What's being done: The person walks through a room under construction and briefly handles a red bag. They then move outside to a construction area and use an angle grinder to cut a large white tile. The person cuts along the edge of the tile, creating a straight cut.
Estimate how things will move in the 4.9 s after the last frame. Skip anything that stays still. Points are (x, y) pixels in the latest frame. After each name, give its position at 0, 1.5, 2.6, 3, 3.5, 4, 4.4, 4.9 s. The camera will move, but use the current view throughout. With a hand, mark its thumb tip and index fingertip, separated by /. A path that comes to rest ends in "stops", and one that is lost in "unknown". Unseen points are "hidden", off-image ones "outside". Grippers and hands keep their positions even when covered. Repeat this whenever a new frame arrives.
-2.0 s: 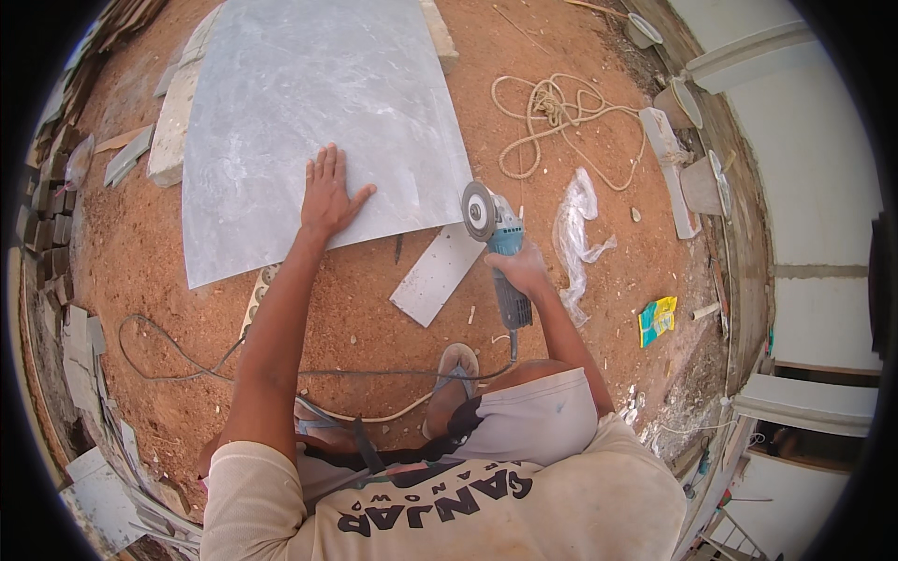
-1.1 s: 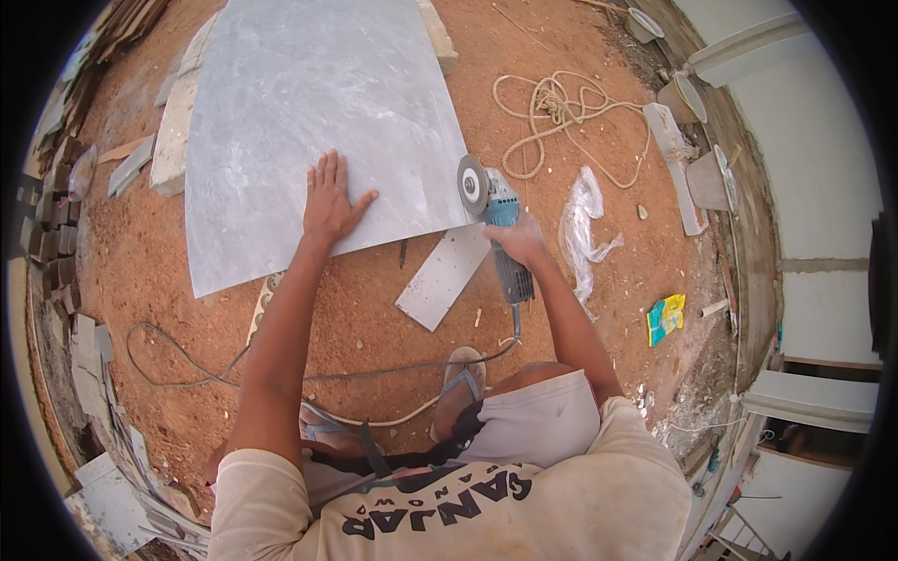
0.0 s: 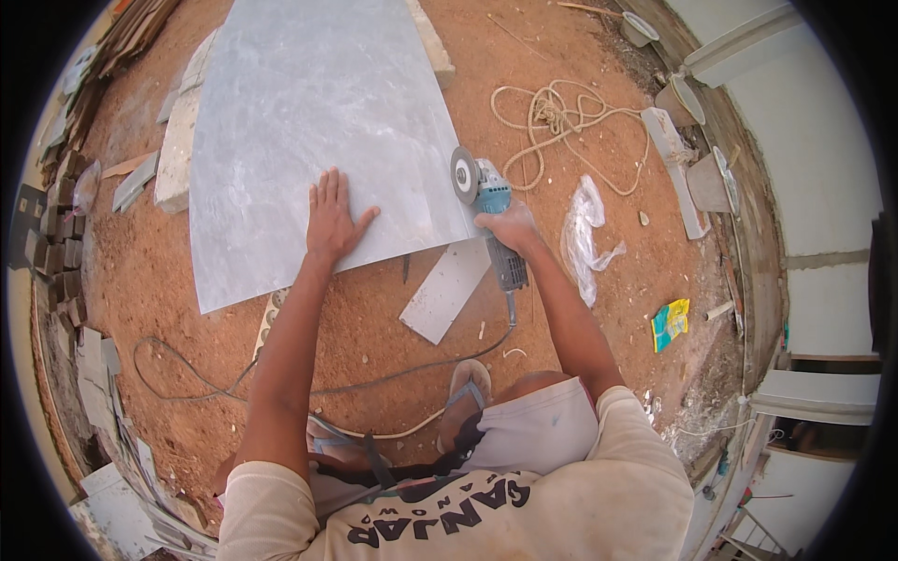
teal angle grinder: (492, 209) (509, 258) (513, 268) (509, 257) (509, 259) (509, 266) (508, 259) (504, 247)
right hand: (481, 220)/(494, 209) (497, 274)/(508, 260) (499, 282)/(508, 267) (496, 272)/(506, 258) (497, 273)/(507, 258) (496, 280)/(506, 267) (495, 273)/(504, 260) (490, 260)/(501, 246)

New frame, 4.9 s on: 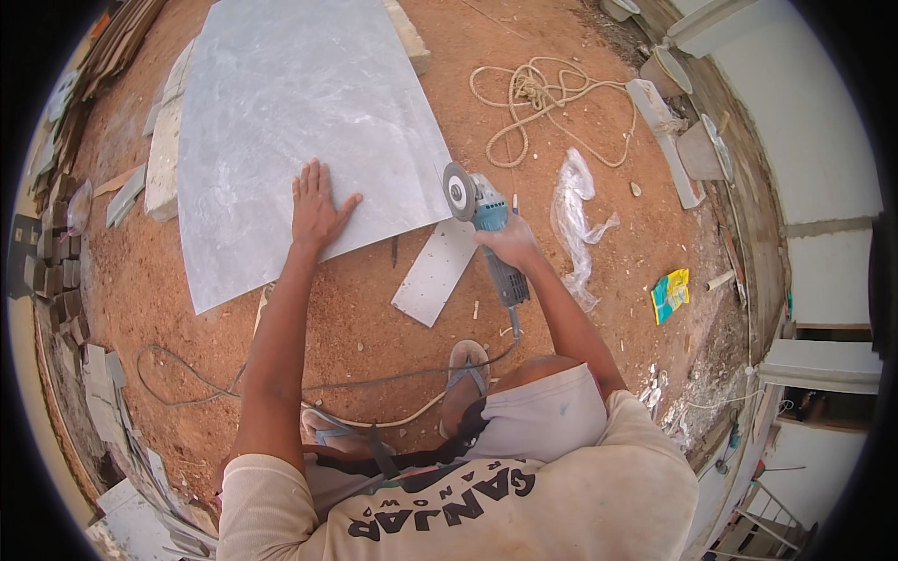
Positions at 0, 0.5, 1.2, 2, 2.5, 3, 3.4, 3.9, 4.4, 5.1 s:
teal angle grinder: (491, 223) (492, 220) (493, 232) (490, 220) (490, 221) (488, 212) (487, 213) (486, 215) (486, 210) (484, 205)
right hand: (478, 237)/(489, 223) (478, 233)/(491, 220) (481, 245)/(490, 232) (476, 233)/(489, 222) (477, 235)/(488, 225) (475, 226)/(487, 217) (475, 225)/(487, 215) (473, 227)/(485, 218) (472, 224)/(484, 213) (471, 217)/(482, 210)

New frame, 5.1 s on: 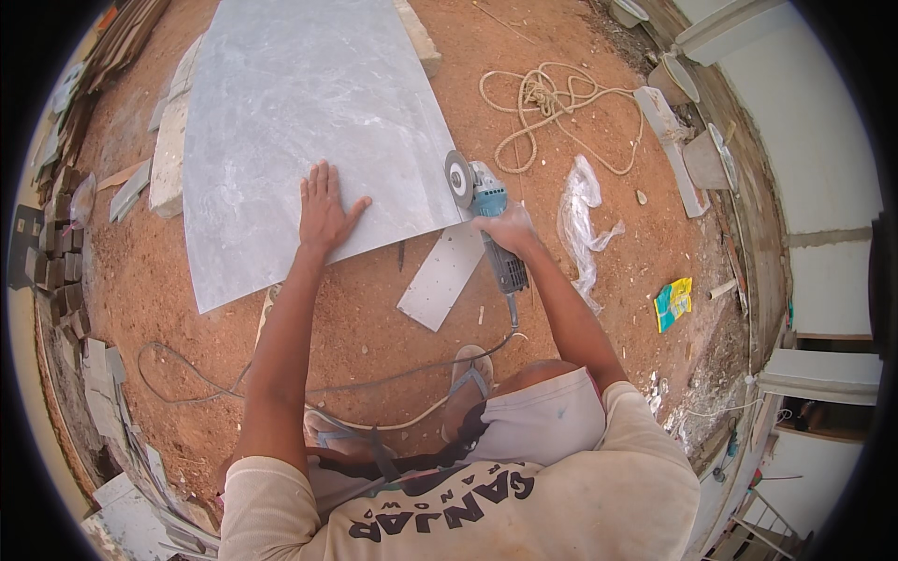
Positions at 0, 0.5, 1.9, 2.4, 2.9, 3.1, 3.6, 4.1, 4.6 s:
teal angle grinder: (491, 210) (490, 211) (485, 199) (486, 195) (484, 191) stops
right hand: (478, 223)/(489, 215) (476, 223)/(490, 214) (473, 211)/(487, 205) (472, 208)/(485, 201) stops

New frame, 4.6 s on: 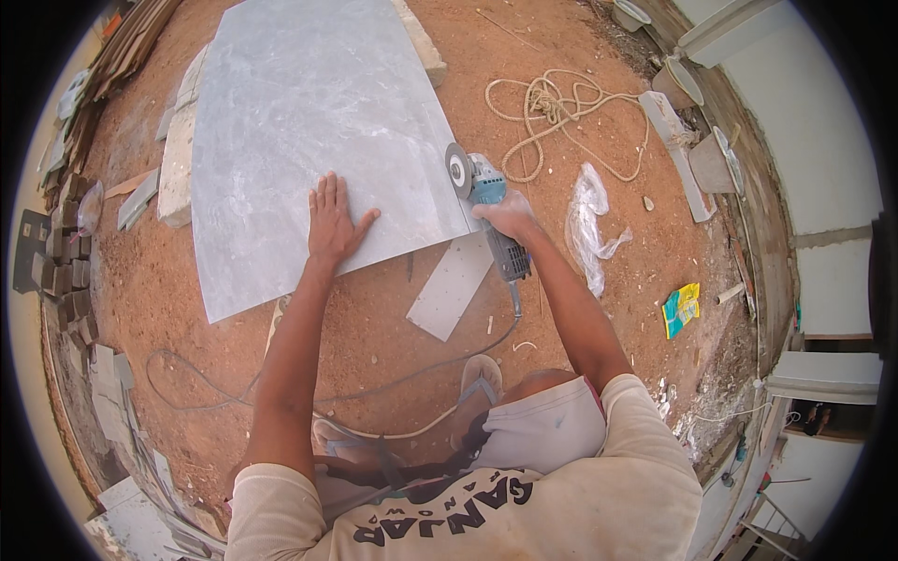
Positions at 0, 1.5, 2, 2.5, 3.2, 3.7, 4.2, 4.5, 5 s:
teal angle grinder: (490, 199) (487, 186) (486, 188) (487, 186) (485, 182) (486, 185) (483, 182) stops
right hand: (478, 212)/(492, 206) (474, 197)/(493, 193) (476, 203)/(491, 195) (476, 200)/(491, 191) (474, 196)/(491, 187) (473, 199)/(489, 190) (472, 196)/(487, 188) stops

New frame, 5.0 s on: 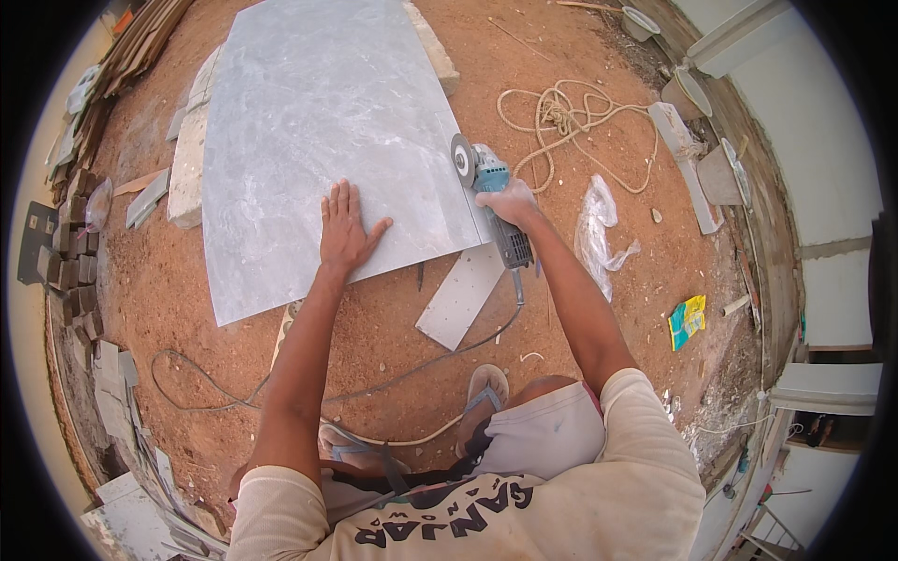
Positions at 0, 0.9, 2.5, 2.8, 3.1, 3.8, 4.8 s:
teal angle grinder: (492, 187) (491, 184) (488, 177) (487, 175) (485, 172) stops
right hand: (482, 201)/(498, 194) (480, 198)/(497, 191) (476, 191)/(494, 185) (475, 190)/(493, 185) (474, 186)/(492, 180) stops

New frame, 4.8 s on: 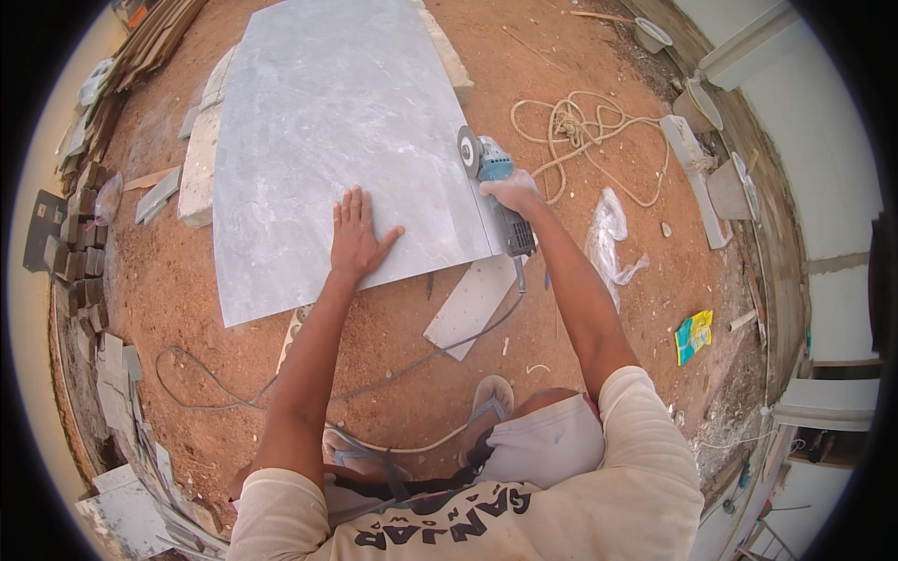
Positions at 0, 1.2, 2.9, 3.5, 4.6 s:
teal angle grinder: (497, 177) (495, 170) (495, 163) (492, 160) (489, 155)
right hand: (486, 191)/(502, 188) (483, 186)/(500, 180) (480, 177)/(498, 173) (479, 173)/(497, 172) (477, 169)/(495, 166)

